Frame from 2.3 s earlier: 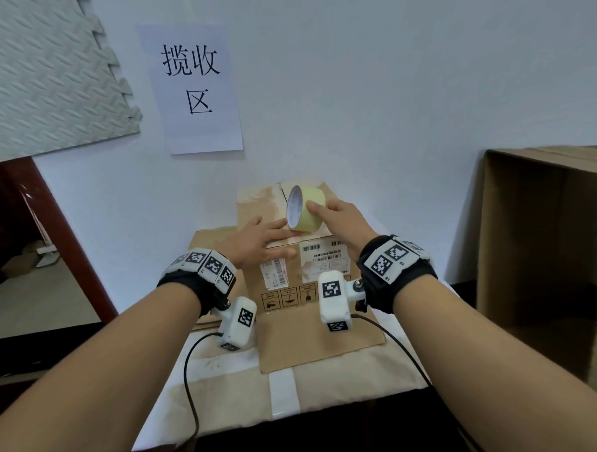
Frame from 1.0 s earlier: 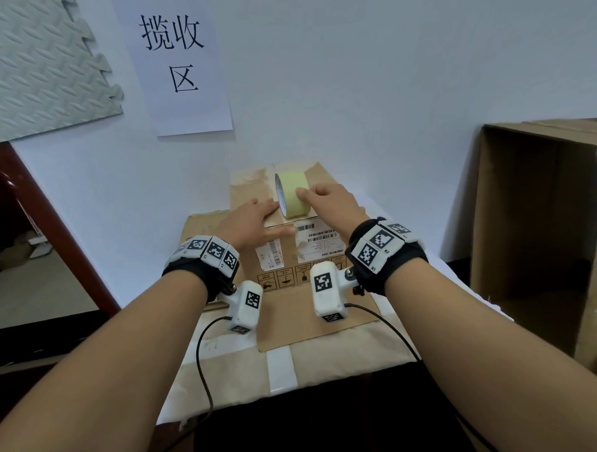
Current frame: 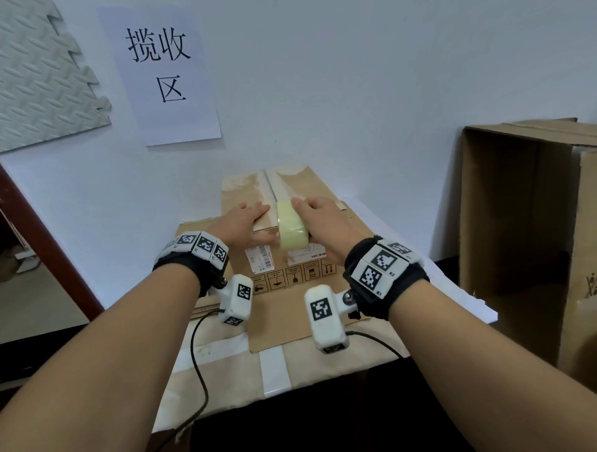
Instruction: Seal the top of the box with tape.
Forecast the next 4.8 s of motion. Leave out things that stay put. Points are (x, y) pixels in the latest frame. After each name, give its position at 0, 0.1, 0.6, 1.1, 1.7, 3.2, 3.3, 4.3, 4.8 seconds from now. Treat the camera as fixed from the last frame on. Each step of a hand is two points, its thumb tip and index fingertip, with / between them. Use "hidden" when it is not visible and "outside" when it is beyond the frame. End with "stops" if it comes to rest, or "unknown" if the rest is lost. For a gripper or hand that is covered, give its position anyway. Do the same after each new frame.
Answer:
yellowish roll of packing tape: (292, 225) (290, 226) (292, 245) (297, 254) (298, 260) stops
left hand: (279, 238)/(268, 210) (278, 243)/(267, 212) (277, 240)/(267, 202) (278, 241)/(266, 202) (277, 243)/(266, 202) (245, 212)/(246, 209) (250, 211)/(254, 208) (285, 209)/(288, 200) (285, 217)/(294, 207)
right hand: (286, 196)/(289, 218) (285, 196)/(286, 217) (286, 215)/(288, 234) (292, 228)/(293, 242) (291, 234)/(293, 247) (329, 205)/(336, 194) (331, 206)/(337, 194) (331, 202)/(338, 191) (324, 205)/(333, 198)

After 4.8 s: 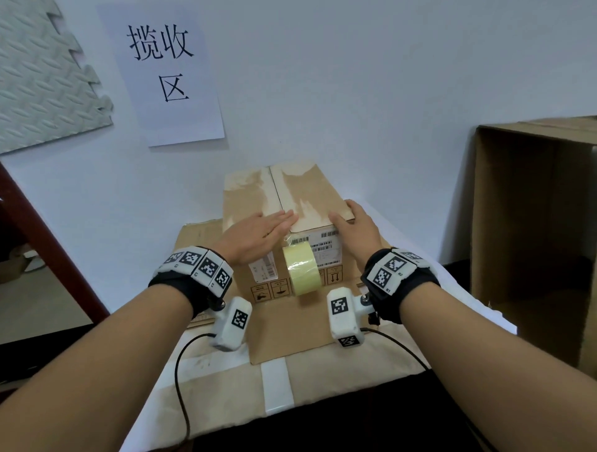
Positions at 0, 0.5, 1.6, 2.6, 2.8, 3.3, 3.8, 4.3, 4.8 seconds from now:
yellowish roll of packing tape: (302, 268) (300, 270) (302, 285) (302, 283) stops
black-handled scissors: hidden hidden hidden hidden hidden (404, 293) (406, 298) (419, 294) (423, 253)
left hand: (289, 223)/(299, 212) (286, 221)/(296, 218) (292, 237)/(295, 220) (295, 238)/(298, 215) (297, 241)/(297, 214) (298, 240)/(298, 215) (298, 240)/(296, 215) stops
right hand: (330, 209)/(340, 202) (290, 249)/(288, 260) (295, 261)/(288, 271) (292, 258)/(289, 266) (299, 249)/(295, 265) (403, 255)/(402, 260) (412, 311)/(419, 306) (432, 298)/(441, 305) (418, 264)/(431, 280)

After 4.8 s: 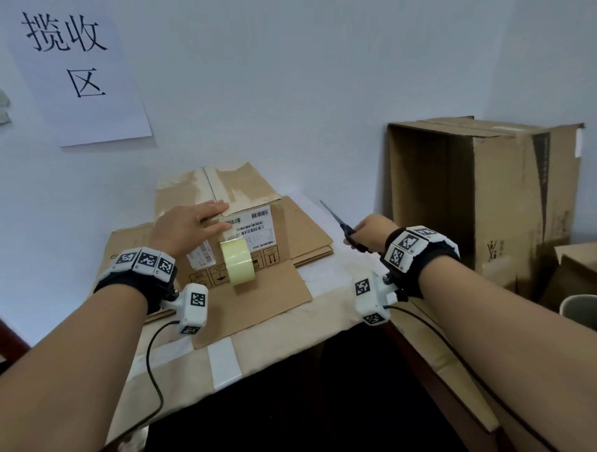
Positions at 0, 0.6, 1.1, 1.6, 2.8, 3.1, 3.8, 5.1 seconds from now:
yellowish roll of packing tape: (238, 261) (238, 261) (238, 264) (238, 266) (246, 280) (247, 282) (245, 284) (263, 286)
black-handled scissors: (345, 227) (231, 193) (234, 200) (234, 201) (243, 186) (270, 228) (279, 249) (319, 220)
left hand: (231, 223)/(229, 202) (186, 206)/(197, 222) (238, 245)/(238, 253) (237, 246)/(225, 253) (241, 257)/(243, 258) (242, 258)/(244, 259) (243, 259)/(244, 260) (266, 261)/(271, 257)
right hand: (342, 237)/(353, 249) (227, 217)/(244, 188) (235, 223)/(250, 193) (236, 226)/(250, 193) (231, 203)/(246, 199) (259, 248)/(274, 247) (271, 266)/(283, 260) (303, 237)/(318, 227)

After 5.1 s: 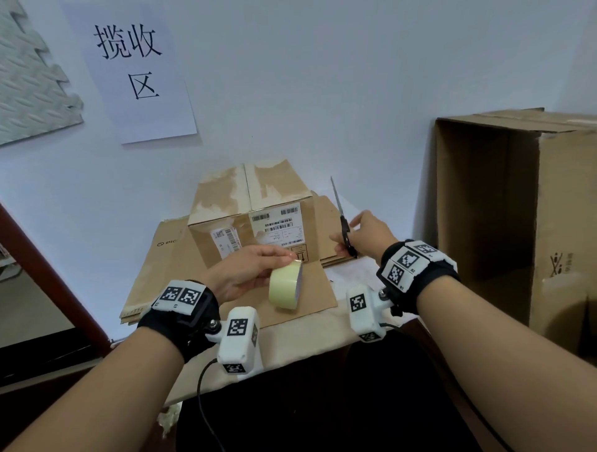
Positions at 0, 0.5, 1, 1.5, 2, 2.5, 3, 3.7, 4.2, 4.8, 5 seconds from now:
yellowish roll of packing tape: (286, 284) (305, 281) (320, 272) (337, 253) (367, 252) (397, 252) stops
black-handled scissors: (343, 222) (366, 254) (360, 252) (325, 242) stops
left hand: (291, 259)/(296, 257) (311, 257)/(316, 255) (317, 251)/(326, 246) (326, 238)/(336, 229) (331, 249)/(330, 231) (311, 250)/(319, 251) (284, 249)/(295, 248) (221, 214)/(235, 202) (249, 210)/(250, 195) (263, 240)/(258, 199) (256, 239)/(258, 197)
right hand: (330, 238)/(347, 228) (371, 266)/(378, 263) (373, 252)/(376, 257) (333, 227)/(331, 227) (388, 230)/(382, 237) (373, 256)/(367, 255) (341, 237)/(336, 241) (264, 236)/(260, 240) (259, 237)/(255, 241) (284, 232)/(275, 233) (271, 230)/(258, 230)

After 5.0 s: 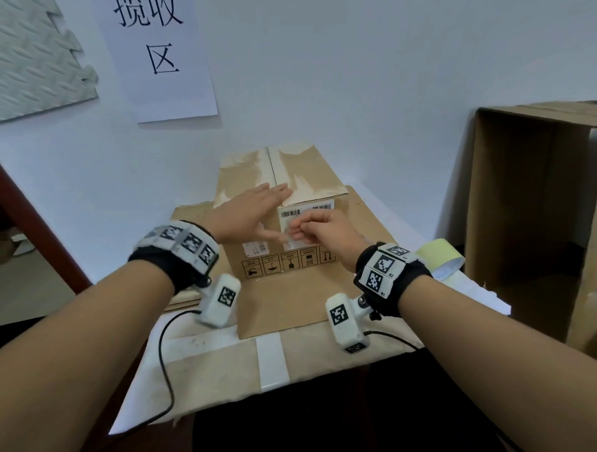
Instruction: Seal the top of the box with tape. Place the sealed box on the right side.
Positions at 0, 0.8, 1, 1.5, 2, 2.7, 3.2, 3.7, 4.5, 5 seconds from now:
small cardboard box with shipping labels: (281, 209) (281, 209) (281, 209) (281, 209) (277, 200) (275, 189) (214, 157) (243, 171) (254, 182) (220, 146)
left hand: (286, 236)/(289, 189) (270, 206)/(280, 192) (269, 206)/(280, 193) (268, 206)/(279, 194) (265, 227)/(272, 197) (230, 178)/(215, 172) (187, 182)/(140, 169) (186, 159)/(156, 146) (195, 85)/(192, 90) (100, 35)/(106, 44)
right hand: (303, 227)/(290, 226) (289, 244)/(276, 240) (304, 259)/(285, 257) (314, 246)/(295, 249) (317, 190)/(345, 190) (328, 210)/(340, 199) (288, 160)/(312, 142) (315, 198)/(331, 187) (319, 215)/(322, 227) (298, 181)/(300, 171)

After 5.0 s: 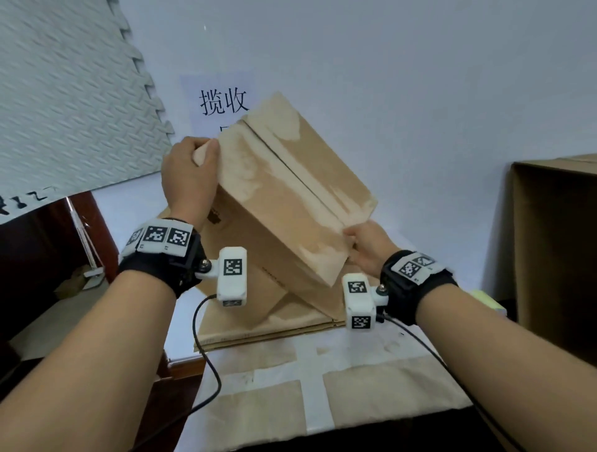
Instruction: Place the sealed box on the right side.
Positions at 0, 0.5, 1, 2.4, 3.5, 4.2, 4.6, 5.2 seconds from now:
small cardboard box with shipping labels: (278, 207) (288, 272) (295, 278) (294, 280) (273, 186) (290, 254) (289, 239) (294, 259)
left hand: (209, 139)/(210, 142) (213, 257)/(212, 252) (339, 254)/(338, 237) (233, 247)/(229, 242) (199, 210)/(195, 178) (201, 221)/(223, 241) (210, 223)/(225, 235) (231, 271)/(221, 247)
right hand: (341, 234)/(342, 226) (331, 245)/(345, 219) (357, 251)/(369, 238) (357, 252)/(367, 242) (348, 204)/(353, 167) (364, 193)/(364, 217) (365, 203)/(365, 204) (357, 231)/(368, 234)

